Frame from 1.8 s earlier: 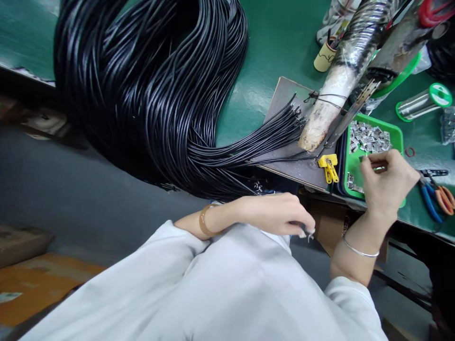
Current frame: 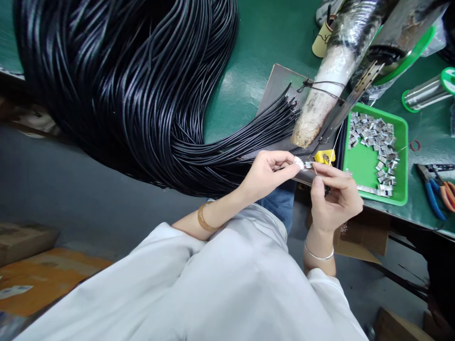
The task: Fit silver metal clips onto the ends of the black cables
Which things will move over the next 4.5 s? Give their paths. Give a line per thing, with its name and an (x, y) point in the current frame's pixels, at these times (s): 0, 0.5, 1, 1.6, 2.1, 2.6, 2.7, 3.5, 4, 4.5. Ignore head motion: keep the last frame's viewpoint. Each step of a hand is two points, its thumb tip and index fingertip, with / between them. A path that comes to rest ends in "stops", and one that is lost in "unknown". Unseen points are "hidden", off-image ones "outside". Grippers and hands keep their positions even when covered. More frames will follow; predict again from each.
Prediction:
left hand: (308, 168)/(303, 172) (306, 163)/(306, 163) (305, 163)/(305, 164) (306, 162)/(307, 163) (308, 164)/(306, 165) (304, 166)/(303, 169) (305, 166)/(304, 167) (304, 165)/(302, 170) (305, 165)/(303, 170) (306, 173)/(302, 176)
right hand: (315, 178)/(317, 181) (309, 173)/(313, 171) (308, 173)/(312, 172) (309, 172)/(311, 172) (309, 171)/(312, 168) unknown

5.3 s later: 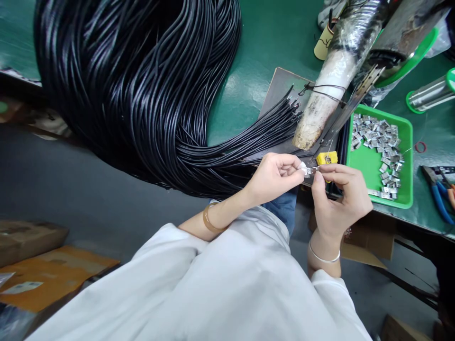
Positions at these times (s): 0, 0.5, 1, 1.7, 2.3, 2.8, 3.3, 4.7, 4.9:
silver metal clip: (313, 170) (314, 166) (320, 173) (315, 169) (315, 161) (313, 164) hidden hidden hidden
black cable: hidden hidden hidden hidden hidden hidden hidden (298, 167) (296, 212)
thin solder wire: hidden hidden (362, 163) (350, 171) hidden hidden (369, 144) (359, 161) (346, 154)
left hand: (308, 172)/(304, 178) (307, 170)/(307, 175) (310, 178)/(305, 182) (310, 173)/(305, 175) (308, 163)/(305, 168) (306, 167)/(303, 172) (290, 172)/(291, 167) (293, 170)/(290, 169) (306, 221)/(303, 221)
right hand: (314, 175)/(318, 177) (312, 173)/(316, 175) (380, 190)/(380, 198) (356, 185)/(371, 180) (311, 173)/(313, 173) (315, 173)/(320, 173) (379, 190)/(391, 193) (385, 176)/(395, 177) (387, 185)/(396, 189)

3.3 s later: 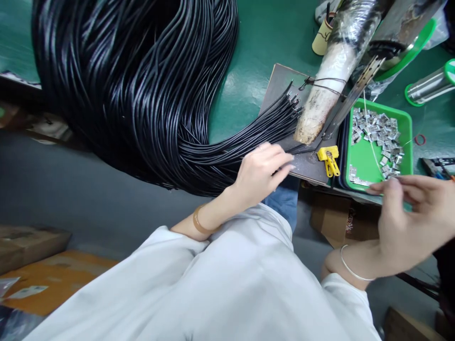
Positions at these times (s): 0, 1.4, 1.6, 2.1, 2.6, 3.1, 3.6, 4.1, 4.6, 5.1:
black cable: hidden (300, 163) (300, 206) (295, 171) (290, 174) (296, 173) (294, 175) (293, 176) (289, 179) (288, 167)
silver metal clip: hidden hidden (390, 172) (313, 165) (314, 165) (313, 165) (311, 166) (311, 169) (305, 173) (311, 168)
thin solder wire: (370, 137) (360, 154) (348, 147) (330, 143) (331, 143) (328, 147) (324, 151) (321, 153) (319, 156) hidden
left hand: (292, 167)/(293, 162) (295, 165)/(292, 164) (310, 215)/(306, 215) (318, 182)/(306, 175) (314, 180)/(310, 176) (316, 178)/(306, 182) (318, 188)/(307, 185) (315, 187)/(305, 186) (312, 195)/(305, 190) (307, 172)/(301, 176)
right hand: (381, 182)/(393, 185) (387, 168)/(397, 168) (389, 175)/(398, 179) (316, 173)/(315, 171) (316, 175)/(316, 172) (315, 173)/(315, 170) (312, 176)/(313, 175) (311, 177)/(314, 173) (306, 181)/(307, 179) (315, 178)/(320, 178)

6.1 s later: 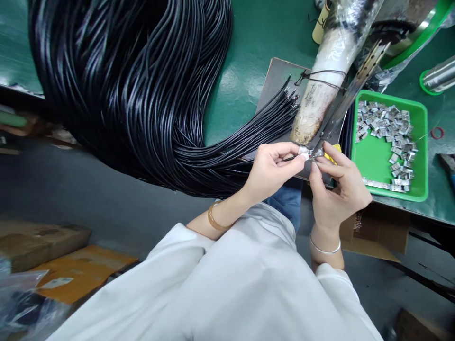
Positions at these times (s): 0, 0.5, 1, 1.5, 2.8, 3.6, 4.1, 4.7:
black cable: (289, 157) (288, 159) (288, 162) (288, 162) (288, 165) (291, 164) (290, 160) (294, 178)
silver metal clip: (316, 154) (316, 156) (315, 159) (317, 158) (313, 160) (314, 159) (316, 156) (322, 182)
thin solder wire: hidden hidden (345, 166) hidden (331, 146) (335, 162) (345, 168) (351, 151)
left hand: (310, 158)/(309, 160) (310, 162)/(309, 160) (306, 164)/(305, 164) (310, 163)/(309, 165) (306, 161)/(303, 169) (307, 163)/(304, 166) (310, 160)/(307, 164) (309, 182)/(307, 186)
right hand: (313, 167)/(314, 165) (312, 166)/(313, 164) (378, 177)/(404, 169) (314, 167)/(318, 166) (321, 169)/(324, 166) (321, 172)/(323, 170) (341, 170)/(343, 170) (351, 189)/(365, 187)

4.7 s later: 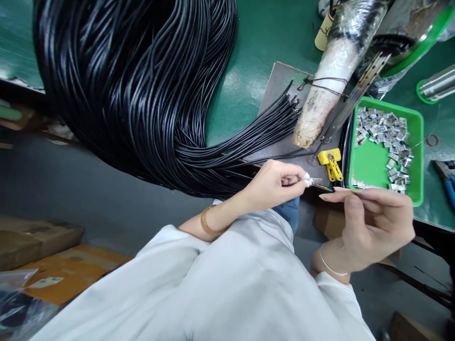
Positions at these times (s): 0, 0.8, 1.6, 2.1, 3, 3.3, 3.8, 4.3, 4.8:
black cable: hidden (288, 140) (297, 170) (290, 177) (311, 178) (312, 180) (292, 173) (290, 171) (288, 175)
silver metal clip: hidden hidden (346, 175) (317, 168) (316, 170) (315, 172) (326, 168) (322, 170) (319, 174)
thin solder wire: (350, 156) hidden (334, 169) (326, 151) (325, 152) (326, 154) (327, 153) (333, 149) (331, 152)
left hand: (309, 185)/(306, 189) (285, 144)/(284, 146) (313, 173)/(306, 173) (316, 181)/(309, 178) (310, 179)/(306, 183) (309, 182)/(309, 185) (315, 181)/(309, 180) (312, 175)/(306, 176) (309, 178)/(303, 182)
right hand: (350, 193)/(363, 191) (362, 174)/(365, 172) (340, 181)/(350, 183) (318, 176)/(318, 174) (318, 181)/(316, 179) (318, 183)/(316, 182) (332, 181)/(331, 174) (327, 182)/(333, 181) (328, 184)/(333, 185)

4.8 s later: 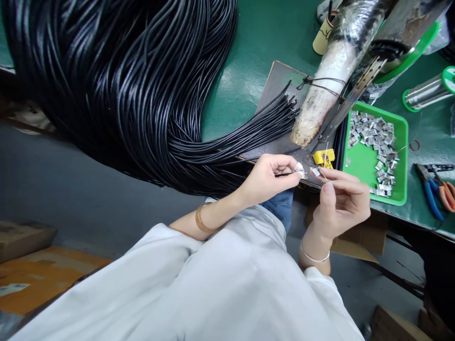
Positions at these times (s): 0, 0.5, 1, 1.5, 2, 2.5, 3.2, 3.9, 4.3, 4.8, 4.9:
black cable: (284, 173) (283, 176) (284, 177) (284, 175) (283, 176) (286, 175) (285, 175) (298, 177) (288, 181) (283, 169) (285, 168)
silver metal clip: (315, 172) (303, 169) (303, 168) (305, 166) (308, 165) (310, 164) (306, 162) (306, 164) (309, 166) (309, 170) (313, 167)
thin solder wire: (327, 152) (315, 145) (318, 144) (318, 143) (317, 141) (319, 150) hidden hidden (323, 151) (326, 154) (325, 154)
left hand: (305, 176)/(299, 181) (309, 187)/(302, 182) (311, 189)/(301, 184) (310, 186)/(300, 179) (307, 185)/(297, 174) (311, 185)/(300, 179) (307, 178)/(302, 172) (301, 178)/(303, 181) (308, 185)/(300, 191) (306, 173)/(301, 175) (304, 169)/(304, 172)
right hand: (323, 182)/(328, 183) (306, 177)/(308, 173) (307, 179)/(308, 175) (309, 177)/(310, 173) (299, 177)/(299, 173) (313, 176)/(314, 170) (309, 174)/(308, 170) (308, 177)/(308, 173) (306, 182)/(309, 181) (315, 183)/(319, 182) (317, 179)/(325, 179)

